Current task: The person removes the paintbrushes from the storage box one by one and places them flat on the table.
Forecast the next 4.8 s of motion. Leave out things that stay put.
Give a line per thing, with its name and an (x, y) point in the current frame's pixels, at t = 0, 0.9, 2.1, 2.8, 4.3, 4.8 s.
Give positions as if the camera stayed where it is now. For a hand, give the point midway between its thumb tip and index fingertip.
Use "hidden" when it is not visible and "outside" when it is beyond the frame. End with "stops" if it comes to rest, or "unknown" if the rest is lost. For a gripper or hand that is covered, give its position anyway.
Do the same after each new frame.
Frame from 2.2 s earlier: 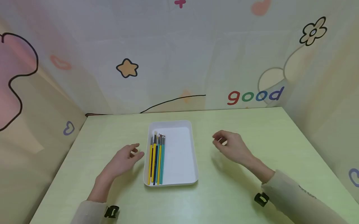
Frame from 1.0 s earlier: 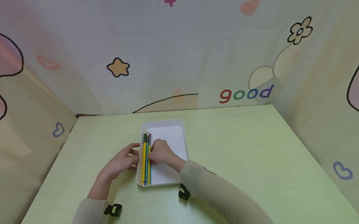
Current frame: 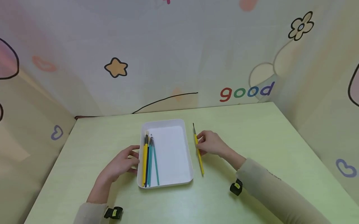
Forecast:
teal flat-tip paintbrush: (155, 161) (155, 161) (176, 143) (202, 149) stops
right hand: (197, 141) (166, 149) (178, 139) (200, 142) (150, 154) (152, 152)

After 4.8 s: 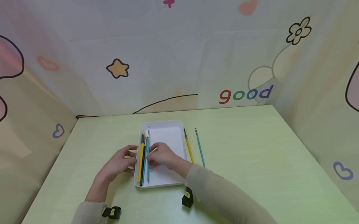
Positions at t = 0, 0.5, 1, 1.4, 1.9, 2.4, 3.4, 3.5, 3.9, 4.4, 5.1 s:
teal fine-tip paintbrush: (149, 155) (160, 149) (184, 145) (205, 143) (210, 147) stops
dark navy paintbrush: (143, 163) (143, 163) (143, 163) (143, 163) (143, 163) (143, 163) (143, 163) (143, 163) (142, 160) (144, 158) (160, 153)
right hand: (152, 152) (161, 148) (185, 142) (205, 141) (210, 144) (202, 141) (151, 155) (150, 155) (147, 154) (148, 152) (162, 148)

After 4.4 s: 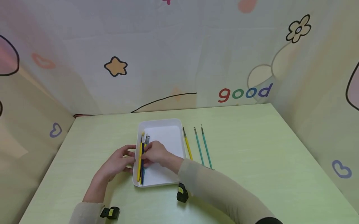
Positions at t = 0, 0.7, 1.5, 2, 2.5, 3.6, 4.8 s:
dark navy paintbrush: (142, 157) (158, 153) (189, 149) (206, 148) (216, 147) stops
right hand: (147, 151) (161, 147) (189, 143) (206, 141) (214, 140) (189, 137) (147, 151)

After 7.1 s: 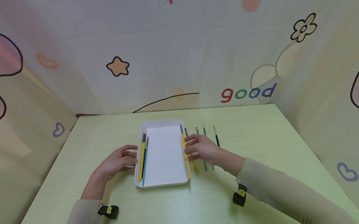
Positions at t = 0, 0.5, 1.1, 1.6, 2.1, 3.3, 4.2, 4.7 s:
medium yellow paintbrush: (186, 151) (211, 147) (227, 146) (231, 147) (231, 147) (225, 147) (229, 147) (230, 147)
right hand: (186, 143) (209, 139) (223, 140) (228, 142) (228, 142) (223, 141) (226, 138) (199, 138)

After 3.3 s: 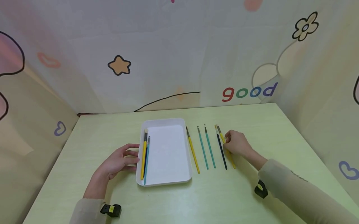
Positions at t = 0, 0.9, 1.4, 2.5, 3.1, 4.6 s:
thick yellow paintbrush: (144, 155) (144, 155) (144, 155) (144, 155) (143, 154) (151, 152)
right hand: (224, 140) (227, 137) (200, 136) (153, 150) (150, 148) (155, 146)

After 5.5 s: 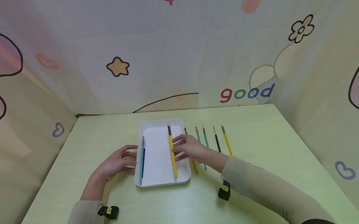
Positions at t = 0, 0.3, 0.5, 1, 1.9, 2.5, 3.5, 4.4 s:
thick yellow paintbrush: (172, 150) (184, 148) (194, 146) (219, 141) (238, 145) stops
right hand: (174, 143) (185, 141) (194, 138) (217, 134) (235, 139) (234, 135) (176, 141) (154, 147)

